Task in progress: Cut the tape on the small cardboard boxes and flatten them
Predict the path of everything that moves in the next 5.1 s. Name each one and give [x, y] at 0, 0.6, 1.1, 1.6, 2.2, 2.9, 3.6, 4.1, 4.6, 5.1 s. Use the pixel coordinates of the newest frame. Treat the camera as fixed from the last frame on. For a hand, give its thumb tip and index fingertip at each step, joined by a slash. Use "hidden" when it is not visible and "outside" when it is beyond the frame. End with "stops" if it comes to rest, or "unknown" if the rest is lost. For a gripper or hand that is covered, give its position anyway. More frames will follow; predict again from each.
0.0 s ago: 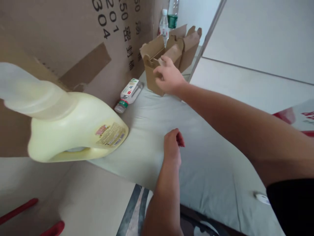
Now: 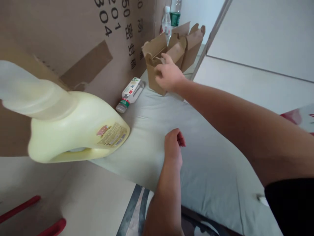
small taped brown cardboard box with black print: [162, 63] [265, 230] outside outside hidden [274, 185] [289, 191] [282, 188] [296, 196] outside
white utility knife: [263, 201] [263, 201] [263, 201] [263, 201] [263, 201] [254, 187] outside [279, 230] outside [277, 218]
left hand: [178, 130]/[179, 138] [144, 144]/[149, 136] [249, 162]/[226, 143] [214, 141]/[218, 136] unknown
right hand: [158, 79]/[154, 76] [294, 227]/[280, 235] [311, 211]/outside [311, 206]/[286, 178] outside [278, 201]/[264, 188] unknown

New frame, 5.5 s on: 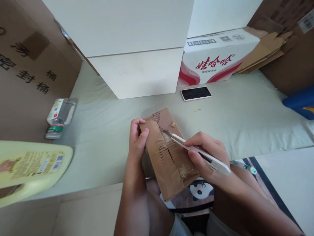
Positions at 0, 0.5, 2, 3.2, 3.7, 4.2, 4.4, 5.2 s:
white utility knife: [197, 151] [202, 155] [194, 158] [196, 158] [201, 162] [211, 126] [203, 129] [201, 126]
right hand: [188, 148]/[186, 150] [192, 150]/[189, 153] [186, 156]/[184, 159] [188, 157]/[186, 161] [192, 160]/[190, 166] [200, 131]/[202, 129] [189, 137]/[195, 132] [181, 178]/[177, 152]

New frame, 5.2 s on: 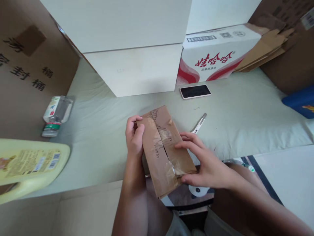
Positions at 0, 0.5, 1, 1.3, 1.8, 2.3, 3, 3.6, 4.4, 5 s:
small taped brown cardboard box with black print: [165, 150] [164, 149] [162, 138] [166, 139] [162, 141] stops
left hand: [144, 124]/[141, 120] [144, 124]/[142, 119] [133, 124]/[131, 119] [134, 127]/[134, 120] [132, 126]/[135, 124] [127, 122]/[129, 126] [130, 119]/[132, 124] stops
right hand: [178, 177]/[174, 151] [178, 169]/[178, 172] [191, 149]/[188, 152] [196, 145]/[194, 148] [193, 151]/[189, 153] [190, 151]/[187, 154] [186, 158]/[182, 154] [186, 156]/[181, 150] [187, 156]/[179, 147] [187, 157]/[179, 147]

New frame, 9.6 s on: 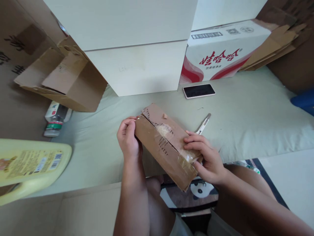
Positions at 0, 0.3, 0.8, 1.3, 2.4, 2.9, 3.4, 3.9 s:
small taped brown cardboard box with black print: [167, 145] [167, 145] [167, 144] [167, 145] [166, 145] [167, 144] [178, 134] [183, 135]
white utility knife: [204, 125] [204, 125] [204, 125] [204, 125] [200, 127] [228, 136] [251, 145] [255, 141]
left hand: [134, 120]/[135, 125] [135, 120]/[135, 125] [134, 120]/[135, 125] [135, 121]/[136, 125] [137, 124]/[137, 123] [139, 123]/[137, 124] [151, 123]/[148, 123] [158, 120]/[154, 123]
right hand: [192, 159]/[184, 150] [192, 160]/[184, 151] [191, 160]/[184, 150] [190, 160]/[184, 151] [198, 135]/[199, 130] [230, 134]/[220, 130] [237, 145]/[233, 145] [238, 137]/[228, 138]

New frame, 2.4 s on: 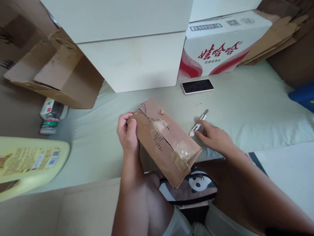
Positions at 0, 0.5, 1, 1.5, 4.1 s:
small taped brown cardboard box with black print: [164, 141] [165, 139] [176, 130] [181, 131] [183, 115]
white utility knife: [198, 123] [227, 131] [252, 138] [257, 134] hidden
left hand: [135, 119]/[134, 119] [137, 118]/[135, 120] [149, 118]/[145, 119] [155, 115]/[151, 118] [130, 116]/[130, 112]
right hand: [196, 131]/[197, 125] [227, 128]/[217, 125] [234, 139]/[230, 139] [235, 131]/[225, 133] [196, 141]/[194, 125]

